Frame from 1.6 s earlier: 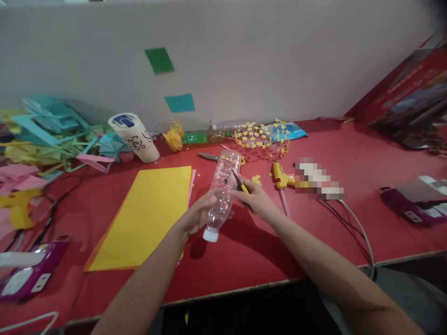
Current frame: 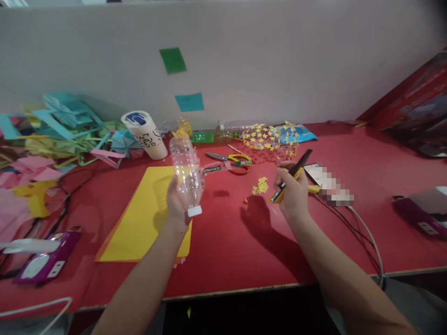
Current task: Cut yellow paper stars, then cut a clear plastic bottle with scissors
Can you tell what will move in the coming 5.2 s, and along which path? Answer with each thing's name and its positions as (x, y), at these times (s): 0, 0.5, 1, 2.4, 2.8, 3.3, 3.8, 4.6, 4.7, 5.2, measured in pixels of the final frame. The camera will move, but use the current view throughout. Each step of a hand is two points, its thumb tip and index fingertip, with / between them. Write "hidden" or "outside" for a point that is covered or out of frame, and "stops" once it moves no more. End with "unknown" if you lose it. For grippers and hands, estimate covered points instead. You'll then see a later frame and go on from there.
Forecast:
clear plastic bottle with white cap: (186, 174) (215, 184) (191, 172) (223, 185) (225, 184) (226, 182) (223, 181) (220, 179) stops
yellow and black utility knife: (293, 173) (245, 189) (233, 164) (240, 195) (236, 192) (234, 194) (231, 192) (226, 190) (225, 188) (225, 187)
green and clear bottle label: (212, 169) (212, 155) (213, 141) (215, 162) stops
left hand: (180, 173)/(196, 166) (201, 187)/(220, 181) (184, 174)/(194, 171) (216, 198)/(211, 182) (222, 199)/(212, 186) (221, 200)/(214, 185) (220, 195)/(212, 182) (215, 192)/(206, 178) (214, 194)/(207, 179) (214, 190)/(206, 179)
right hand: (272, 172)/(278, 168) (229, 185)/(235, 187) (220, 157)/(225, 151) (244, 201)/(240, 199) (245, 200)/(242, 196) (244, 200)/(240, 202) (245, 196)/(239, 198) (235, 193)/(231, 194) (233, 192)/(230, 193) (231, 189)/(230, 191)

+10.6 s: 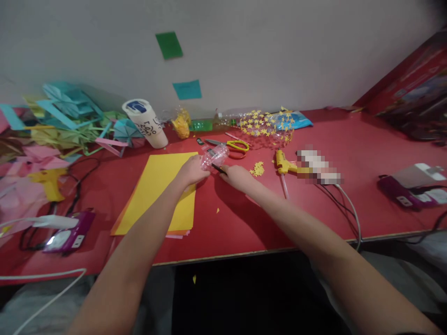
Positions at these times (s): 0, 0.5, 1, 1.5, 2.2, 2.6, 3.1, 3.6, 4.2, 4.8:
clear plastic bottle with white cap: (213, 157) (220, 157) (192, 160) (201, 165) (195, 167) (203, 171) (205, 173) (209, 171) (206, 170) (203, 169)
yellow and black utility knife: (220, 169) (225, 173) (223, 171) (225, 168) (224, 167) (236, 155) (237, 140) (224, 135) (232, 139) (232, 139)
red and yellow handled scissors: (229, 145) (229, 145) (229, 145) (229, 145) (229, 145) (229, 145) (229, 145) (229, 145) (228, 145) (232, 156)
clear plastic bottle bottom half: hidden hidden (218, 138) (216, 124) stops
left hand: (210, 172)/(208, 166) (212, 174)/(210, 158) (201, 165)/(184, 146) (211, 169)/(195, 157) (195, 158)/(189, 153) (200, 159)/(199, 160) (204, 162)/(202, 162) (202, 162)/(210, 162) (200, 160)/(209, 163) (195, 158)/(205, 161)
right hand: (221, 173)/(222, 169) (224, 176)/(224, 171) (224, 173)/(224, 170) (227, 172)/(225, 167) (224, 171)/(222, 164) (237, 161)/(235, 157) (242, 145)/(244, 139) (230, 136)/(229, 134) (235, 150)/(235, 148) (235, 158)/(238, 162)

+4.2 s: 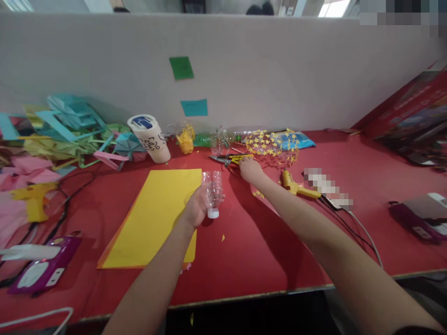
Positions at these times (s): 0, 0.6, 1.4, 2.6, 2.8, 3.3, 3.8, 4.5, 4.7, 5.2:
clear plastic bottle with white cap: (212, 192) (208, 190) (243, 191) (220, 194) (219, 196) (215, 189) (216, 192) (217, 197) (218, 194) (213, 200)
red and yellow handled scissors: (233, 162) (238, 175) (270, 166) (262, 195) (263, 192) (258, 200) (256, 204) stops
left hand: (206, 181)/(216, 183) (201, 178)/(211, 181) (249, 206)/(240, 181) (216, 190)/(223, 187) (208, 184)/(221, 189) (215, 201)/(207, 180) (218, 202)/(211, 182) (218, 191)/(216, 192) (217, 191)/(215, 192) (205, 185)/(218, 191)
right hand: (241, 168)/(240, 166) (243, 179)/(245, 183) (264, 183)/(271, 186) (251, 205)/(265, 205) (252, 202)/(263, 204) (250, 208)/(267, 211) (248, 212)/(266, 216) (244, 215)/(263, 221) (248, 214)/(264, 222) (251, 215)/(267, 222)

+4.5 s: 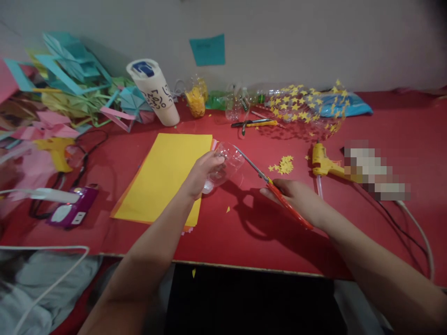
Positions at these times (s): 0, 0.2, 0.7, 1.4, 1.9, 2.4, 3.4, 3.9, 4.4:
clear plastic bottle with white cap: (223, 165) (224, 162) (217, 167) (214, 166) (220, 160) (219, 161) (217, 169) (215, 171) (218, 160)
left hand: (225, 157)/(223, 160) (223, 156)/(221, 159) (208, 147)/(225, 157) (203, 143)/(225, 155) (222, 164)/(219, 151) (218, 165)/(218, 153) (214, 159)/(225, 162) (207, 153)/(224, 163) (216, 158)/(220, 145)

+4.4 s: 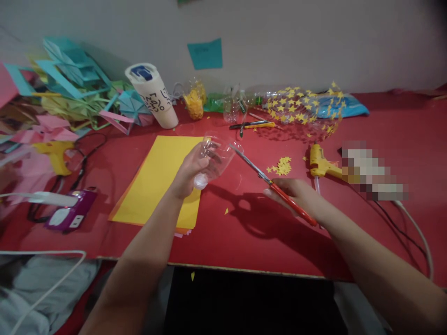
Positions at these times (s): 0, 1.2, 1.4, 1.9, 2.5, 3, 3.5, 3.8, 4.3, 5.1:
clear plastic bottle with white cap: (215, 162) (214, 164) (216, 168) (211, 172) (212, 179) (214, 167) (212, 171) (209, 172) (209, 178) (222, 160)
left hand: (212, 160)/(217, 147) (208, 164)/(221, 155) (208, 166)/(225, 159) (196, 157)/(226, 161) (197, 156)/(233, 164) (198, 140)/(221, 160) (200, 143)/(225, 163) (197, 142)/(225, 164) (205, 146)/(231, 170) (223, 169)/(222, 144)

